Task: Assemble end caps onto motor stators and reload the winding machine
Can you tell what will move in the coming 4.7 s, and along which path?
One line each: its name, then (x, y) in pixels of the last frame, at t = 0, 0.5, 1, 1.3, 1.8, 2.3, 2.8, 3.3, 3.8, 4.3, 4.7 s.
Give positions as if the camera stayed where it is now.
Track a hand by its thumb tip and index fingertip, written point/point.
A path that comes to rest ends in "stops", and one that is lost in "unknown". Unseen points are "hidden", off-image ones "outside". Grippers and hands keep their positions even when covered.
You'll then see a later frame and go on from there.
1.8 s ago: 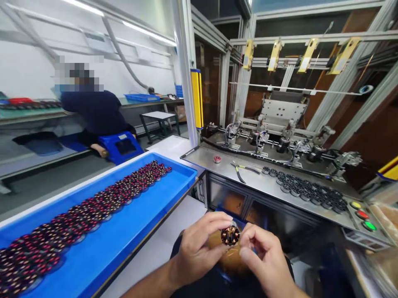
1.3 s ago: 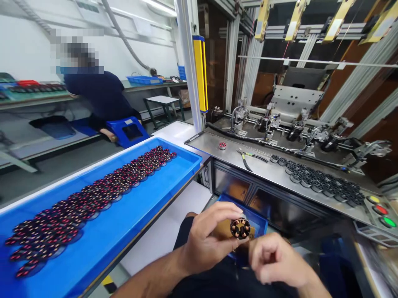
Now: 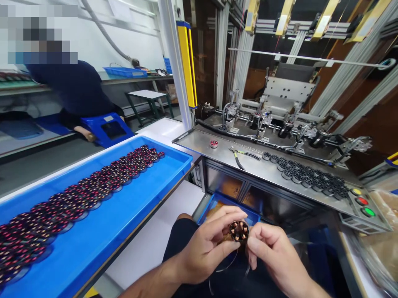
stator with copper windings: (239, 231) (239, 230) (238, 238) (239, 244) (239, 244) (235, 237) (238, 245) (238, 249) (236, 247) (241, 250) (243, 245)
left hand: (239, 246)/(246, 219) (248, 250)/(248, 217) (243, 252)/(244, 226) (242, 254)/(246, 230) (242, 253)/(247, 233) (242, 256)/(241, 226) (242, 264)/(245, 232) (237, 269)/(247, 237) (239, 262)/(246, 234) (243, 279)/(250, 244) (252, 266)/(248, 233)
right hand: (250, 237)/(251, 254) (244, 249)/(248, 263) (255, 242)/(253, 252) (251, 251)/(252, 249) (249, 245)/(252, 241) (251, 252)/(250, 245) (257, 249)/(255, 256) (259, 254)/(254, 255) (257, 266)/(254, 258) (245, 265)/(245, 251) (261, 254)/(256, 254)

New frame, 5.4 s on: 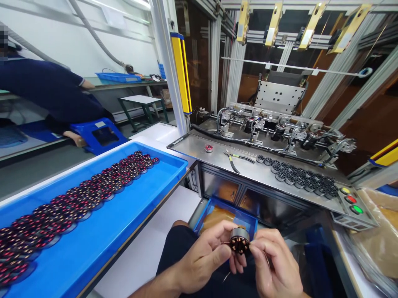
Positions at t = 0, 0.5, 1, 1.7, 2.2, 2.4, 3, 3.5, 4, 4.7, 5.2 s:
stator with copper windings: (239, 241) (241, 245) (246, 251) (249, 245) (252, 246) (252, 248) (253, 244) (260, 251) (257, 255) (260, 253) (261, 241)
left hand: (230, 253)/(244, 242) (225, 273)/(227, 237) (240, 248)/(249, 253) (239, 235)/(249, 241) (250, 239)/(258, 245) (250, 241)/(257, 243) (248, 278)/(240, 244) (254, 245)/(265, 255) (247, 225)/(266, 252) (254, 231)/(271, 259) (250, 216)/(276, 257)
right hand: (255, 246)/(250, 249) (257, 241)/(252, 252) (265, 256)/(258, 256) (266, 246)/(259, 248) (274, 264)/(264, 262) (269, 261)/(268, 257) (270, 249)/(264, 253) (278, 255)/(268, 255) (277, 250)/(271, 262) (280, 246)/(278, 258) (278, 234)/(275, 246)

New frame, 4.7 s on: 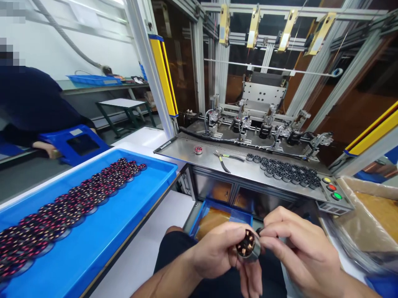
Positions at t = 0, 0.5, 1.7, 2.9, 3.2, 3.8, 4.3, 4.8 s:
stator with copper windings: (248, 246) (249, 234) (239, 218) (241, 236) (238, 237) (238, 224) (237, 239) (238, 247)
left hand: (243, 226)/(259, 250) (239, 212)/(264, 247) (244, 238)/(240, 213) (233, 243)/(245, 224) (231, 241)/(244, 226) (235, 233)/(243, 216) (240, 257)/(243, 227) (234, 256)/(250, 235)
right hand: (265, 236)/(263, 247) (263, 226)/(261, 237) (252, 230)/(242, 243) (249, 260)/(256, 239) (253, 259)/(257, 247) (248, 251)/(255, 233) (249, 243)/(252, 251) (248, 246)/(259, 253)

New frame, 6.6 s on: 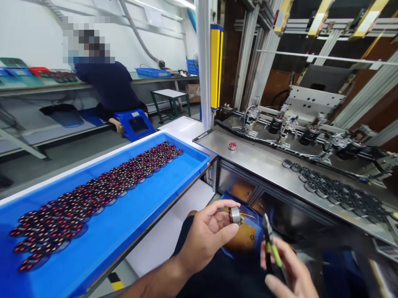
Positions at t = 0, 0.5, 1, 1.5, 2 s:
stator with copper windings: (234, 215) (260, 236) (261, 238) (259, 245) (261, 250)
cutting pliers with green and black handles: (272, 248) (273, 279) (273, 280) (270, 284) (271, 279)
left hand: (239, 225)/(237, 206) (264, 251)/(264, 226) (266, 254)/(265, 229) (256, 250)/(263, 241) (259, 256)/(267, 247)
right hand: (269, 272)/(268, 237) outside/(270, 258) outside/(273, 264) outside/(268, 261) (273, 296)/(270, 261)

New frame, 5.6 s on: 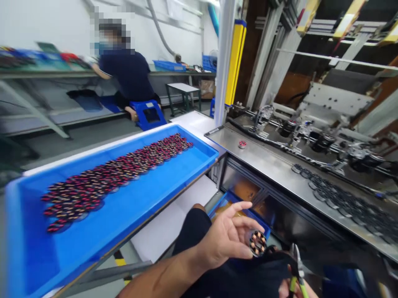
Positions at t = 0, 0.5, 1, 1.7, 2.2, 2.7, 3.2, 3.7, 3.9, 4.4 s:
stator with copper windings: (257, 243) (129, 196) (111, 194) hidden hidden hidden hidden hidden hidden hidden
stator with red windings: (243, 144) (243, 144) (243, 144) (243, 144) (252, 194) (268, 247) (267, 242) (271, 254) (269, 249) (277, 256)
left hand: (252, 267)/(251, 207) (135, 203)/(138, 190) (112, 198)/(117, 190) (246, 141)/(246, 138) (250, 198)/(259, 178) (274, 270)/(278, 228) (273, 259)/(277, 215) (281, 279)/(281, 224) (280, 273)/(278, 221) (277, 273)/(288, 237)

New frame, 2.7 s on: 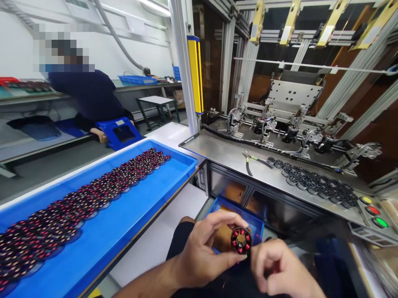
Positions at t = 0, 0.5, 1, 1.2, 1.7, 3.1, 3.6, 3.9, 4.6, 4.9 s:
stator with red windings: (241, 240) (242, 235) (246, 245) (244, 241) (250, 246) (244, 246) (238, 244) (239, 247) (241, 253) (239, 254)
left hand: (243, 259)/(236, 219) (244, 249)/(238, 207) (251, 266)/(244, 214) (248, 261)/(242, 213) (248, 262)/(250, 225) (250, 253)/(256, 235) (247, 258)/(248, 233) (247, 260)/(249, 232) (243, 268)/(249, 239) (238, 268)/(251, 243)
right hand: outside/(261, 283) (246, 294)/(246, 287) (258, 254)/(260, 275) (254, 268)/(258, 285) (263, 248)/(266, 257) (262, 256)/(267, 241) (258, 267)/(258, 251) (261, 250)/(260, 260) (262, 262)/(259, 270) (261, 260)/(257, 255)

